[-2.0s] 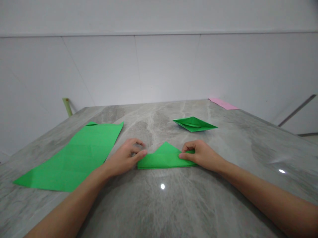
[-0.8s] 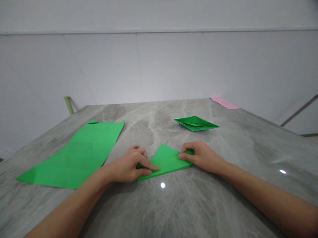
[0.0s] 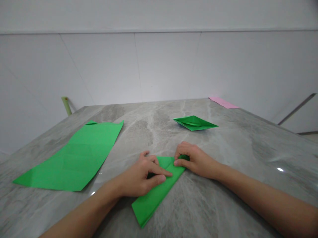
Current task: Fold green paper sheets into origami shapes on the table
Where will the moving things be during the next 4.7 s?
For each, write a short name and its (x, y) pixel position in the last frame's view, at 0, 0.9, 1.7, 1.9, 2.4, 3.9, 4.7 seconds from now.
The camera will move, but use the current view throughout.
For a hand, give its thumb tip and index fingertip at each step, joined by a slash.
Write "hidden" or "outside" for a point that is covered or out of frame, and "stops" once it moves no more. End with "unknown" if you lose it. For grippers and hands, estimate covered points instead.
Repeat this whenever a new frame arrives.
green paper folded into a hat shape: (161, 180) (161, 180) (162, 177) (162, 177) (164, 174) stops
left hand: (166, 180)/(174, 178) (169, 191)/(172, 191) (166, 190)/(174, 187) (165, 189)/(174, 186) (163, 186)/(175, 192) (163, 178)/(173, 177) (164, 170)/(172, 166)
right hand: (173, 163)/(176, 164) (171, 184)/(165, 152) (177, 157)/(181, 158) (177, 157)/(181, 159) (177, 158)/(179, 157) (177, 158)/(174, 134) (174, 150)/(176, 130)

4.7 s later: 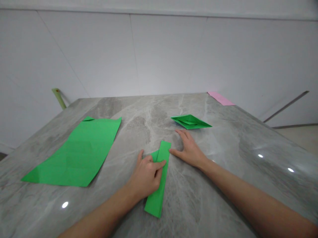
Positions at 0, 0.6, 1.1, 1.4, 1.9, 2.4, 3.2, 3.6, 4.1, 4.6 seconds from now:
left hand: (160, 168)/(168, 164) (161, 165)/(167, 160) (161, 161)/(166, 158) (162, 161)/(164, 155) (162, 162)/(164, 154) (161, 162)/(163, 154) (158, 165)/(164, 159) (159, 166)/(165, 161) (159, 166)/(167, 163) (161, 164)/(165, 159)
right hand: (170, 149)/(173, 130) (166, 161)/(169, 135) (164, 163)/(169, 136) (164, 162)/(170, 135) (165, 163)/(169, 136) (163, 173)/(166, 139) (163, 174)/(165, 141) (164, 170)/(167, 139) (163, 176)/(164, 141) (164, 175)/(164, 141)

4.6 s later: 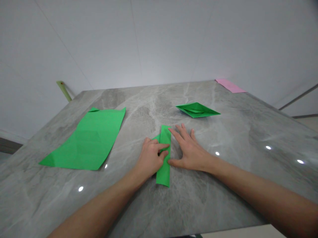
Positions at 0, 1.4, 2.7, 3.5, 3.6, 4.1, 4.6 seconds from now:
green paper folded into a hat shape: (163, 151) (163, 153) (161, 162) (159, 163) (160, 163) (159, 163) (166, 159)
left hand: (167, 151)/(170, 146) (166, 150)/(168, 152) (160, 166)/(176, 162) (157, 166)/(177, 162) (157, 166)/(177, 162) (157, 166)/(176, 162) (173, 166)/(169, 142)
right hand: (169, 161)/(169, 129) (169, 189)/(163, 140) (175, 154)/(177, 121) (181, 148)/(181, 120) (181, 147)/(182, 120) (187, 134)/(184, 116) (168, 165)/(164, 142)

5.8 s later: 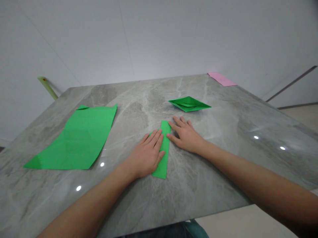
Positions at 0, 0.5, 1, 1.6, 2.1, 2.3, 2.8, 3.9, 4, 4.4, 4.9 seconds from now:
green paper folded into a hat shape: (162, 146) (161, 147) (161, 143) (160, 146) (159, 146) (158, 146) (158, 147) (154, 154) (153, 154) (158, 149) (163, 137)
left hand: (164, 152)/(164, 136) (160, 144)/(162, 137) (157, 136)/(158, 133) (162, 139)/(165, 133) (157, 138)/(162, 130) (158, 137)/(162, 131) (156, 135)/(160, 129) (163, 137)/(162, 130) (163, 137)/(162, 131) (162, 135)/(161, 128) (149, 125)/(148, 119)
right hand: (167, 135)/(168, 122) (164, 141)/(167, 123) (167, 138)/(161, 126) (180, 124)/(170, 116) (180, 123)/(168, 119) (180, 123)/(167, 120) (177, 129)/(168, 126) (162, 143)/(160, 137) (161, 144)/(159, 135) (162, 145)/(156, 131) (170, 138)/(167, 127)

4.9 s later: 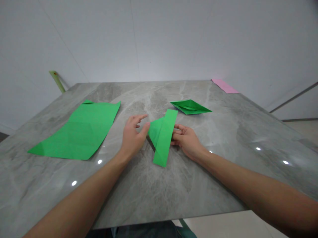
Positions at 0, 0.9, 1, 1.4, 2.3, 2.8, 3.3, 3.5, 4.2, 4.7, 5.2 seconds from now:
green paper folded into a hat shape: (162, 136) (170, 138) (169, 138) (164, 139) (163, 130) (155, 124) (163, 127) (164, 124) (168, 115) (165, 123) (170, 121)
left hand: (149, 123)/(149, 117) (172, 150)/(167, 118) (166, 148)/(168, 120) (159, 136)/(163, 122) (155, 127)/(158, 137) (156, 127)/(157, 125) (161, 135)/(162, 130) (162, 131)/(162, 133) (166, 133)/(166, 133) (166, 132)/(166, 133) (169, 136)/(168, 136)
right hand: (168, 137)/(167, 127) (167, 136)/(164, 138) (168, 134)/(166, 137) (170, 136)/(160, 126) (167, 134)/(164, 122) (168, 132)/(172, 142) (167, 134)/(171, 145) (168, 131)/(171, 142) (168, 136)/(165, 133) (165, 134)/(168, 130) (165, 131)/(170, 136)

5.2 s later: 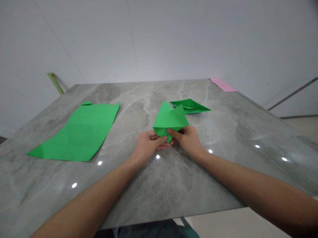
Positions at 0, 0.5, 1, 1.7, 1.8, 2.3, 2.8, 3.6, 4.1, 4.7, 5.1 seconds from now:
green paper folded into a hat shape: (170, 120) (182, 119) (174, 120) (168, 141) (168, 145) (166, 146) (163, 147) (161, 144) (163, 141) (162, 141) (165, 139)
left hand: (169, 136)/(168, 136) (169, 133)/(169, 138) (165, 132)/(166, 138) (156, 138)/(166, 129) (163, 141)/(170, 132) (164, 130)/(161, 136) (164, 131)/(159, 139) (167, 139)/(166, 124) (154, 136)/(166, 127) (150, 145)/(162, 132) (160, 145)/(162, 133)
right hand: (165, 131)/(170, 136) (165, 131)/(172, 136) (165, 133)/(170, 137) (172, 129)/(171, 126) (173, 130)/(172, 134) (174, 133)/(167, 134) (173, 140)/(166, 141) (167, 139)/(167, 142) (170, 135)/(161, 131) (169, 149)/(156, 143) (162, 149)/(164, 126)

